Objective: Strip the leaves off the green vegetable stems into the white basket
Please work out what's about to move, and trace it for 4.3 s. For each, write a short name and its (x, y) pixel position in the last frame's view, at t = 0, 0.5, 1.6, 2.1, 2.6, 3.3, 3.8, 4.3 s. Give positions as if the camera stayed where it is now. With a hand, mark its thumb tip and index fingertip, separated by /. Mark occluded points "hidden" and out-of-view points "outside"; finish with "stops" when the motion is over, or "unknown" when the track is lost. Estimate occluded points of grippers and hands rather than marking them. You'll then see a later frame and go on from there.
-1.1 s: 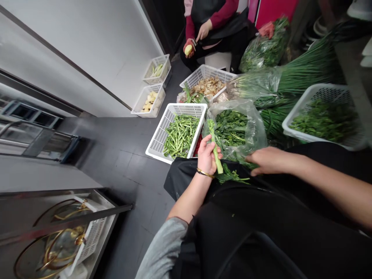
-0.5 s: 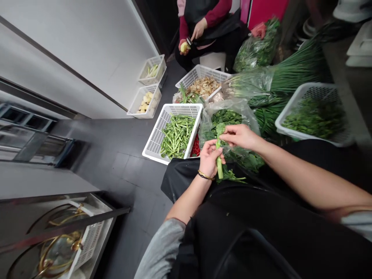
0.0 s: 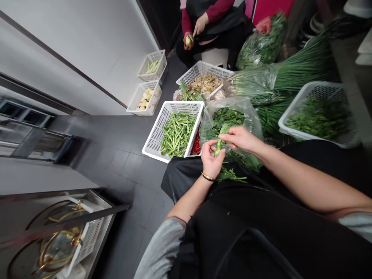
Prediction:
thick green vegetable stem: (219, 143) (209, 147) hidden hidden hidden hidden hidden hidden
thick green vegetable stem: hidden hidden hidden hidden (231, 142) (219, 144) (228, 144) (228, 147)
left hand: (226, 149)/(217, 142) (211, 143)/(206, 140) (203, 143)/(205, 142) (213, 150)/(214, 149) (224, 161)/(224, 159) (220, 138)/(221, 143) (229, 145)/(228, 144) (231, 148)/(228, 148)

